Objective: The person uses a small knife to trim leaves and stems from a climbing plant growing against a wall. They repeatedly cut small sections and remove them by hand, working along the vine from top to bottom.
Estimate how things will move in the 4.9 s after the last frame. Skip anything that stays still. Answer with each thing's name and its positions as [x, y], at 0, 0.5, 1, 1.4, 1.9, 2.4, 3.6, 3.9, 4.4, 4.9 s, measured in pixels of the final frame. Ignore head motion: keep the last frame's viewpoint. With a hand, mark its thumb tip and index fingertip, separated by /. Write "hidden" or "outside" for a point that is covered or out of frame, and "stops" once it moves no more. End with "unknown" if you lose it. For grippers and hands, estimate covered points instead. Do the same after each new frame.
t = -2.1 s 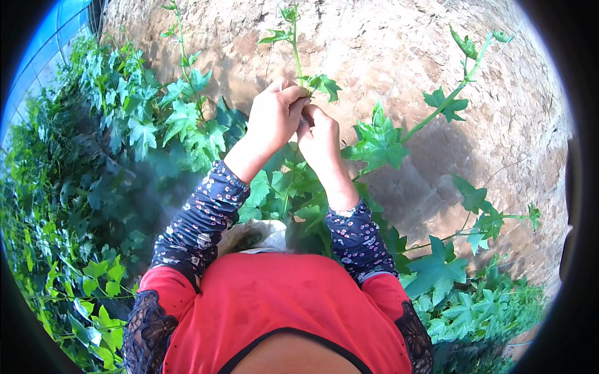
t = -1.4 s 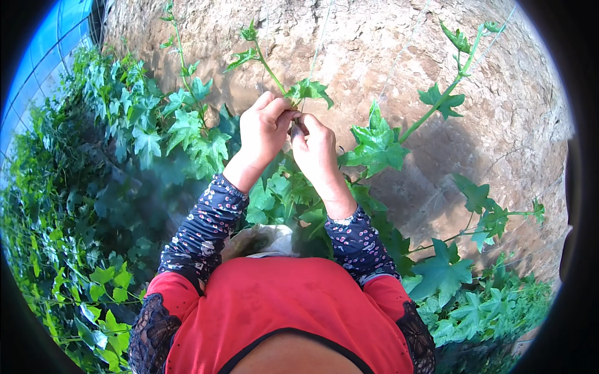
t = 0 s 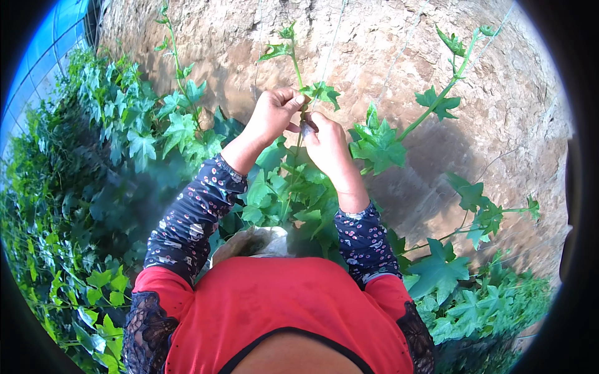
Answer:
small metal thumb knife: [307, 127] outside [379, 35] [376, 75] [357, 70] [309, 210] [185, 95] [182, 64] [179, 64] [182, 29]
leafy green vine: [303, 105] [319, 112] [292, 89] [310, 91] [321, 102] [307, 126] [287, 115] [287, 115] hidden hidden
leafy green vine: [185, 93] [185, 93] [185, 93] [185, 93] [185, 93] [185, 93] [185, 93] [185, 93] [171, 63] [210, 71]
left hand: [302, 97]/[307, 101] [318, 112]/[327, 111] [294, 85]/[301, 86] [308, 93]/[316, 90] [318, 104]/[325, 102] [295, 172]/[293, 155] [150, 189]/[153, 186] [143, 135]/[146, 131] [182, 67]/[184, 67] [193, 38]/[199, 38]
right hand: [306, 124]/[308, 119] outside [373, 27]/[354, 18] [373, 66]/[364, 56] [359, 67]/[359, 60] [308, 207]/[296, 204] [183, 93]/[181, 87] [184, 59]/[182, 55] [181, 62]/[179, 56] [182, 27]/[185, 15]

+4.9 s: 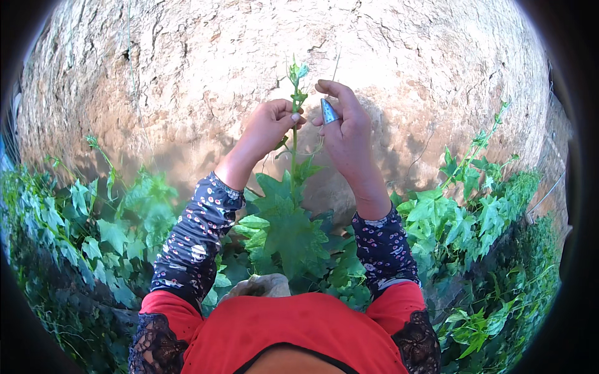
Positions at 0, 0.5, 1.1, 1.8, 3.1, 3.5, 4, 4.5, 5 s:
small metal thumb knife: [328, 111] [327, 119] [359, 124] [363, 118] hidden [321, 179] [324, 203] [326, 180] [335, 203]
leafy green vine: [294, 154] [293, 162] [318, 158] [316, 158] [300, 176] [302, 178] [299, 177] [303, 179] [305, 175]
left hand: [296, 117]/[300, 116] [298, 131]/[304, 132] [335, 143]/[326, 141] [331, 142]/[324, 139] [295, 170]/[297, 173] [297, 173]/[297, 178] [294, 171]/[295, 175] [297, 173]/[299, 176] [302, 171]/[301, 162]
right hand: [329, 107]/[323, 85] [331, 118]/[323, 108] [364, 124]/[364, 113] [360, 118]/[359, 107] [311, 182]/[307, 174] [327, 177]/[320, 167] [328, 202]/[325, 196] [331, 177]/[323, 168] [343, 199]/[336, 195]

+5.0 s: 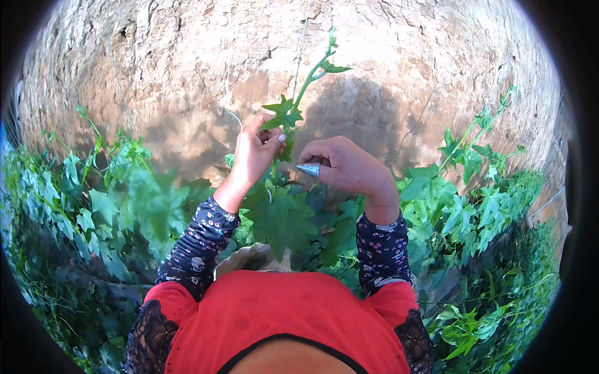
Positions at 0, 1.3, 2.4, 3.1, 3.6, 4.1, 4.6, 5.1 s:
small metal thumb knife: [310, 169] [314, 99] [168, 174] [160, 156] [154, 140] [159, 124] [171, 211] [127, 178]
leafy green vine with bushy tip: hidden [146, 171] [142, 169] [139, 169] [134, 172] [140, 173] [138, 153] [138, 153]
leafy green vine: hidden [107, 156] [107, 156] [107, 156] [107, 156] [107, 156] [107, 156] [122, 145]
left hand: [281, 137]/[280, 127] [276, 162]/[276, 152] [139, 166]/[141, 167] [148, 154]/[151, 154] [152, 159]/[153, 160] [145, 158]/[144, 152] [122, 165]/[120, 162] [133, 144]/[131, 137]
right hand: [318, 165]/[311, 161] [308, 92]/[315, 81] [162, 173]/[156, 166] [168, 162]/[158, 155] [152, 136]/[151, 135] [159, 126]/[159, 121] [168, 210]/[166, 209] [124, 175]/[121, 172]

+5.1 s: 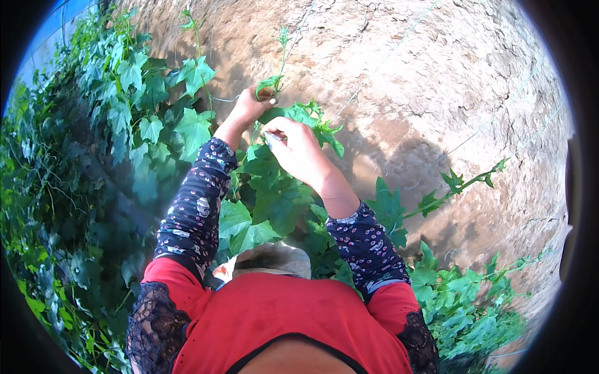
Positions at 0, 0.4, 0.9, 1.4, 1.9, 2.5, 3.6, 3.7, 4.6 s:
small metal thumb knife: [272, 139] [271, 105] [266, 107] [267, 183] [272, 113] [262, 121] [260, 123] [260, 123] [250, 127]
leafy green vine: [273, 98] [261, 105] [254, 105] [255, 112] [263, 117] [255, 125] [243, 133] [241, 133] [237, 128]
left hand: [273, 102]/[271, 92] [260, 109]/[262, 105] [256, 107]/[258, 102] [255, 118]/[257, 114] [246, 133]/[245, 122] [249, 134]/[246, 132] [211, 167]/[212, 167] [207, 190]/[208, 187] [230, 136]/[229, 123]
right hand: [272, 135]/[269, 129] [269, 104]/[268, 103] [265, 104]/[268, 104] [261, 165]/[256, 164] [272, 109]/[269, 106] [258, 118]/[253, 116] [256, 118]/[250, 117] [255, 118]/[250, 117] [246, 123]/[239, 122]

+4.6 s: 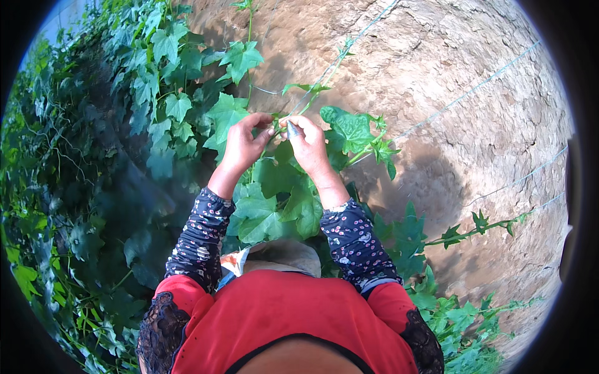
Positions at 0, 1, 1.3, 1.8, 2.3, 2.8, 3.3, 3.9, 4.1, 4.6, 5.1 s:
small metal thumb knife: [293, 130] [321, 122] [343, 112] [286, 122] [275, 58] [236, 78] [241, 69] [251, 77] [248, 76] [260, 71] [249, 66]
leafy green vine: [279, 128] [294, 123] [303, 115] [287, 7] stops
leafy green vine: [250, 73] [250, 73] [250, 73] [250, 73] [250, 73] [250, 73] [251, 77] [255, 82] [255, 80] [263, 69] [262, 69]
left hand: [269, 134]/[269, 121] [283, 134]/[293, 123] [281, 151]/[278, 125] [227, 222]/[226, 211] [180, 148]/[184, 141] [231, 61]/[236, 55] [251, 86]/[251, 83] [248, 89]/[248, 88] [248, 87]/[246, 86] [189, 131]/[197, 131] [252, 72]/[266, 65]
right hand: [289, 125]/[282, 122] [323, 114]/[316, 95] [341, 110]/[345, 96] [282, 116]/[277, 109] [274, 53]/[272, 47] [239, 78]/[238, 66] [247, 69]/[249, 59] [251, 77]/[255, 67] [251, 77]/[253, 65] [261, 73]/[263, 60] [253, 67]/[255, 56]

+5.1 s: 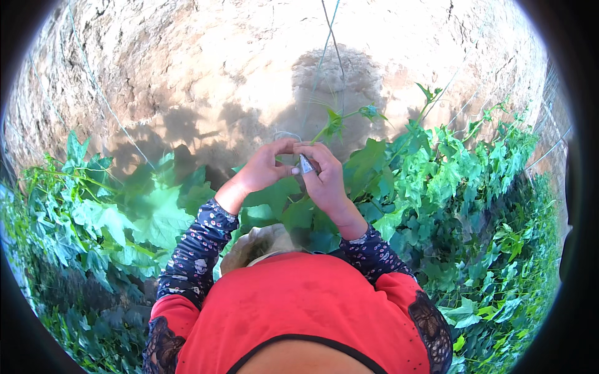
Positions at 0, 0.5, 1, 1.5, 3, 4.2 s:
small metal thumb knife: [306, 165] [321, 157] [322, 150] [323, 141] [315, 111] [350, 90]
leafy green vine: [303, 152] [315, 152] [315, 149] [301, 139] [287, 128] [296, 118]
left hand: [293, 163]/[297, 144] [251, 163]/[256, 170] [323, 167]/[324, 156] [306, 131]/[305, 131] [290, 120]/[294, 121] [299, 123]/[293, 110]
right hand: [306, 162]/[298, 150] [321, 155]/[317, 142] [307, 161]/[304, 146] [324, 137]/[320, 116] [318, 110]/[309, 82] [348, 81]/[350, 43]

